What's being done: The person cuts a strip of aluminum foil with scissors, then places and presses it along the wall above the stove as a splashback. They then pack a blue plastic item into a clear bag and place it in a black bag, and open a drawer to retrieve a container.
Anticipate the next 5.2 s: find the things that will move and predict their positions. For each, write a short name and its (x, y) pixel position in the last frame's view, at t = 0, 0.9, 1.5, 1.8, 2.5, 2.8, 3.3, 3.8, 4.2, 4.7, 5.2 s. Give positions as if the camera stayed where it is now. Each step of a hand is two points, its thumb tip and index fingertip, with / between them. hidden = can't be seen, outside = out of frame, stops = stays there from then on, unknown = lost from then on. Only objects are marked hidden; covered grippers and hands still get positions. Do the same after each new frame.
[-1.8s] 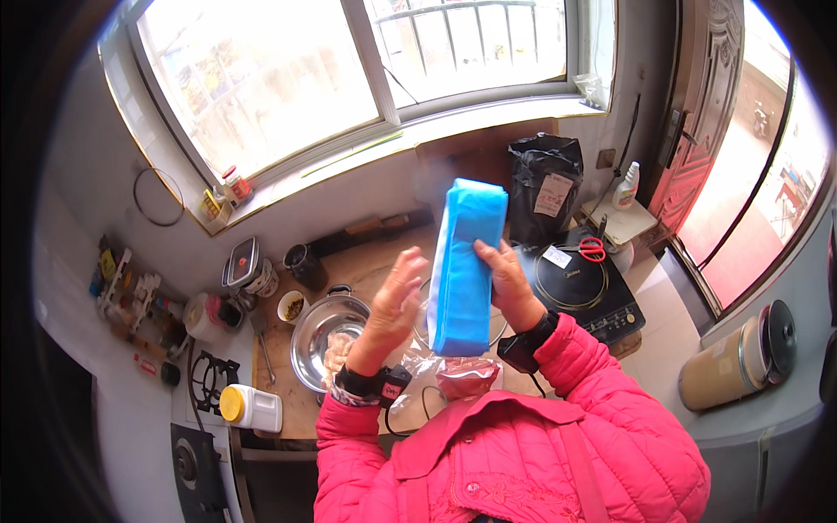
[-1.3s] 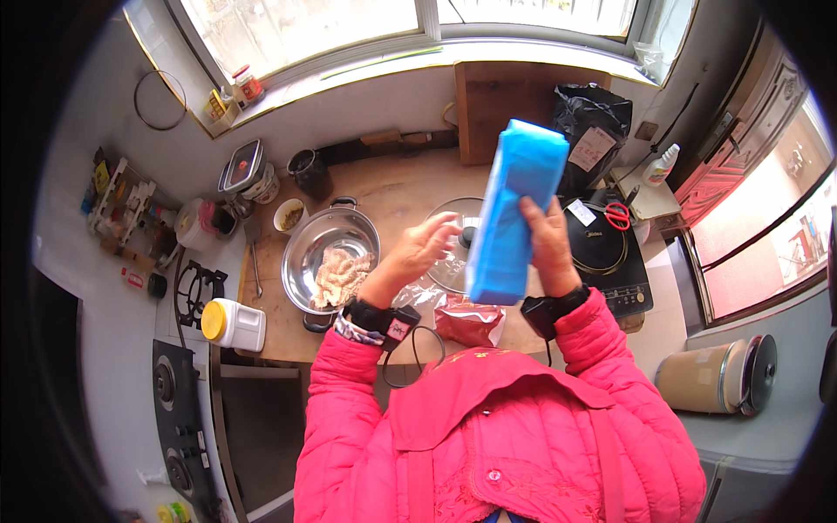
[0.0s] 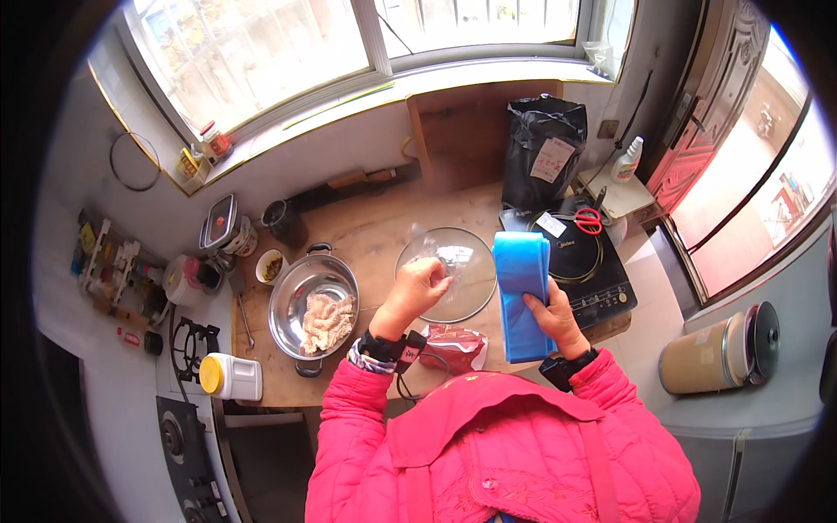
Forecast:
folded blue plastic bundle: (523, 295) (510, 324) (504, 313) (481, 306) (457, 305) (457, 310) (456, 317) (463, 318) stops
long clear plastic bag: (447, 256) (438, 258) (404, 252) (417, 195) (409, 189) (409, 195) (433, 193) (444, 196) (418, 227) (417, 225) (441, 200)
left hand: (449, 277)/(437, 278) (459, 280)/(458, 269) (464, 273)/(464, 261) (449, 255)/(450, 242) (437, 260)/(425, 233) (430, 267)/(428, 246) (447, 280)/(443, 252) (458, 288)/(451, 256) (472, 291)/(464, 260) (473, 294)/(466, 264) (466, 290)/(459, 261)
right hand: (526, 296)/(527, 272) (518, 325)/(512, 304) (506, 314)/(503, 290) (482, 306)/(481, 280) (459, 309)/(453, 284) (458, 312)/(454, 280) (460, 296)/(455, 278) (473, 270)/(471, 259) (471, 260)/(477, 249) (475, 261)/(476, 254) (482, 263)/(476, 254)

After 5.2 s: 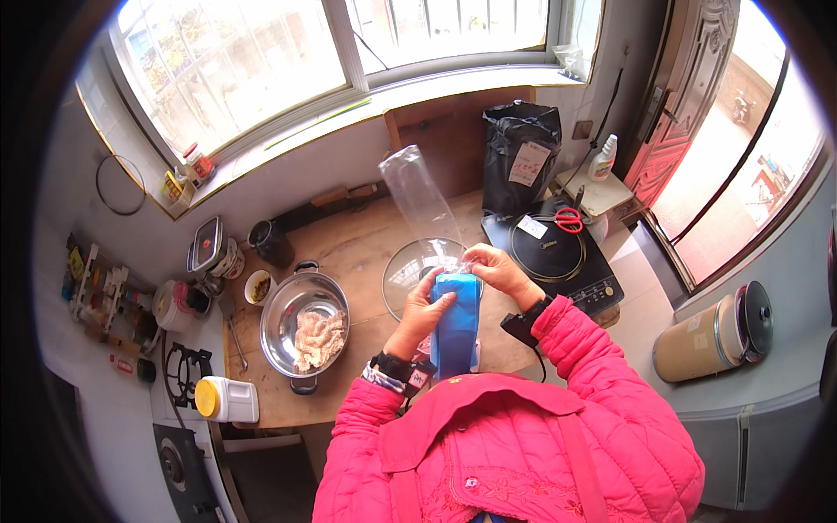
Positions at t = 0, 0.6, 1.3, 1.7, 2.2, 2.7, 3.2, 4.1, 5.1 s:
folded blue plastic bundle: (455, 326) (450, 325) (449, 332) (455, 335) (451, 333) (444, 323) (451, 319) (457, 304) (422, 294)
long clear plastic bag: (424, 209) (436, 221) (448, 234) (457, 242) (451, 243) (433, 225) (430, 220) (413, 200) (385, 190)
left hand: (454, 296)/(445, 268) (445, 294)/(435, 269) (439, 299)/(434, 281) (446, 306)/(440, 285) (441, 304)/(433, 282) (430, 292)/(422, 270) (423, 285)/(421, 266) (425, 283)/(424, 279) (414, 273)/(422, 268)
right hand: (467, 268)/(461, 260) (475, 275)/(467, 270) (466, 304)/(463, 298) (468, 306)/(471, 305) (467, 313)/(467, 315) (473, 310)/(469, 298) (455, 295)/(450, 275) (459, 277)/(458, 261) (433, 300)/(420, 279)

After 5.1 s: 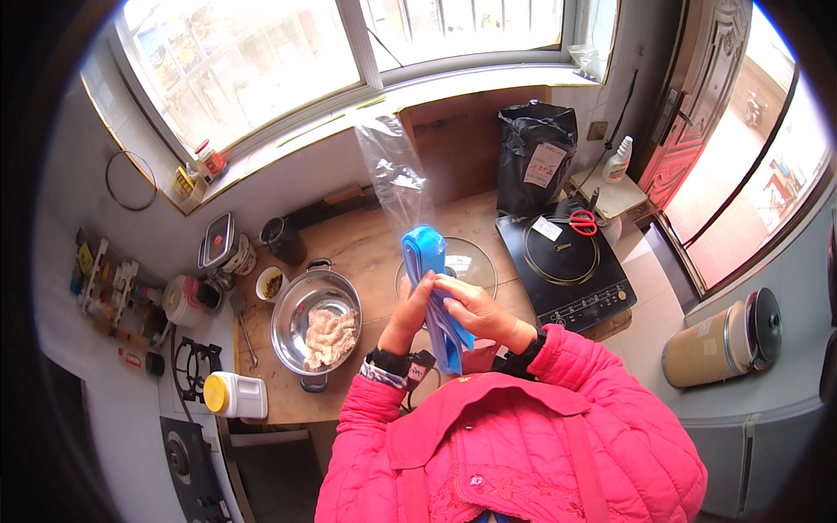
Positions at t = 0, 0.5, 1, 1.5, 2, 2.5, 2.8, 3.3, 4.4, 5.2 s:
long clear plastic bag: (400, 190) (413, 185) (422, 180) (440, 177) (436, 175) (420, 181) (419, 180) (381, 184) (391, 194) (383, 180)
left hand: (428, 274)/(436, 269) (425, 277)/(439, 265) (425, 277)/(441, 268) (432, 274)/(431, 254) (439, 263)/(421, 242) (435, 267)/(415, 243) (435, 266)/(414, 244) (420, 264)/(413, 242) (410, 263)/(423, 250) (403, 261)/(411, 236)
right hand: (447, 302)/(434, 280) (449, 259)/(446, 238) (445, 264)/(442, 256) (438, 271)/(440, 257) (430, 257)/(432, 240) (426, 246)/(423, 234) (426, 247)/(426, 239) (433, 256)/(429, 241) (447, 277)/(440, 266) (450, 285)/(432, 282)

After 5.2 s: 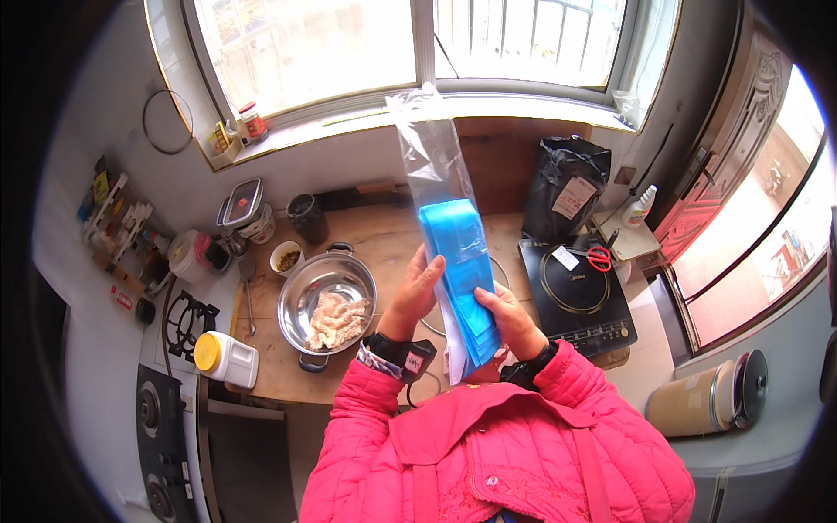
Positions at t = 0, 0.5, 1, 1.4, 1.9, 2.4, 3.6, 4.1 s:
folded blue plastic bundle: (463, 282) (464, 280) (460, 282) (459, 283) (459, 263) (478, 269) (501, 280) (489, 282)
long clear plastic bag: (435, 177) (443, 170) (424, 181) (414, 193) (430, 184) (476, 189) (457, 200) (452, 201)
left hand: (439, 256)/(449, 235) (434, 238)/(424, 219) (430, 255)/(429, 251) (465, 265)/(464, 247) (469, 281)/(471, 274) (440, 261)/(438, 243) (480, 282)/(467, 259) (462, 271)/(459, 259)
right hand: (479, 288)/(460, 283) (479, 286)/(461, 279) (476, 290)/(459, 282) (465, 290)/(462, 279) (470, 282)/(463, 272) (492, 269)/(475, 267) (499, 283)/(473, 297) (491, 288)/(469, 298)

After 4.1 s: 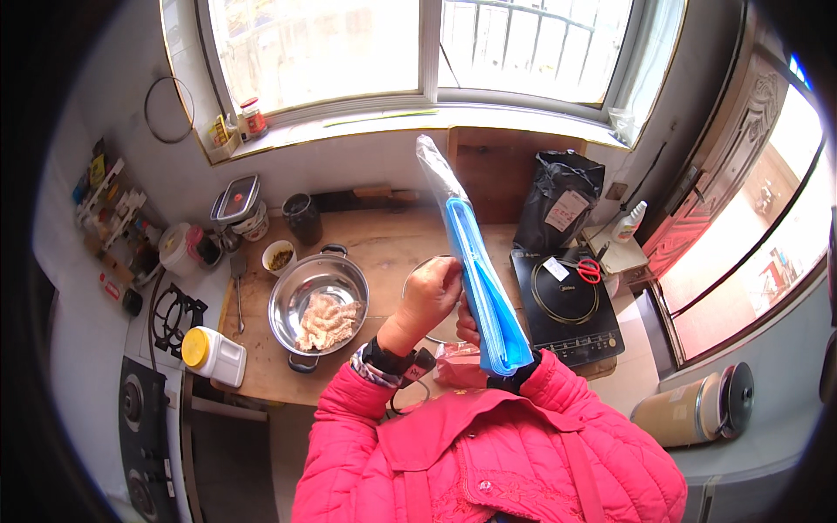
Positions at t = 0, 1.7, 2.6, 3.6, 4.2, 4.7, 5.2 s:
folded blue plastic bundle: (485, 288) (471, 274) (471, 261) (484, 271) (485, 272) (479, 271) (461, 264)
long clear plastic bag: (452, 207) (470, 213) (469, 208) (456, 214) (449, 218) (426, 222) (448, 220)
left hand: (459, 276)/(457, 264) (429, 275)/(430, 260) (443, 284)/(442, 265) (477, 296)/(473, 275) (473, 284)/(467, 266) (468, 290)/(468, 284) (465, 287)/(458, 259)
right hand: (487, 294)/(464, 303) (482, 298)/(470, 288) (493, 284)/(479, 275) (480, 300)/(469, 282) (501, 293)/(477, 302) (493, 300)/(473, 299) (494, 289)/(493, 281)

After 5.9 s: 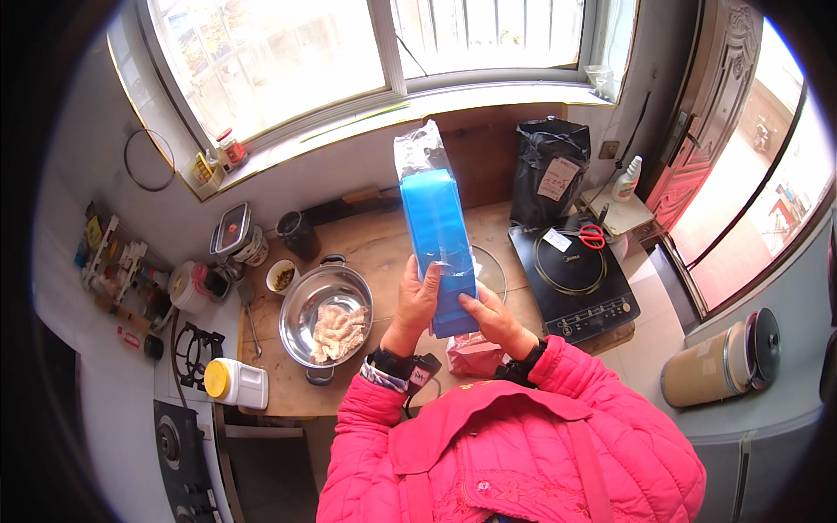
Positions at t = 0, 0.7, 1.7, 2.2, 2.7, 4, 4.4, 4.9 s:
folded blue plastic bundle: (439, 252) (442, 243) (454, 240) (445, 215) (456, 242) (434, 262) (449, 249) (442, 277)
long clear plastic bag: (430, 200) (431, 202) (450, 223) (448, 198) (463, 226) (436, 249) (463, 240) (439, 290)
left hand: (437, 266)/(439, 253) (452, 274)/(455, 266) (464, 291)/(466, 284) (450, 283)/(433, 243) (424, 274)/(445, 263) (435, 286)/(440, 277) (427, 281)/(430, 275) (422, 286)/(419, 264)
right hand: (464, 295)/(447, 284) (466, 287)/(459, 276) (473, 270)/(474, 265) (455, 278)/(450, 254) (446, 291)/(438, 274) (443, 275)/(447, 270) (435, 285)/(443, 281) (445, 253)/(447, 263)

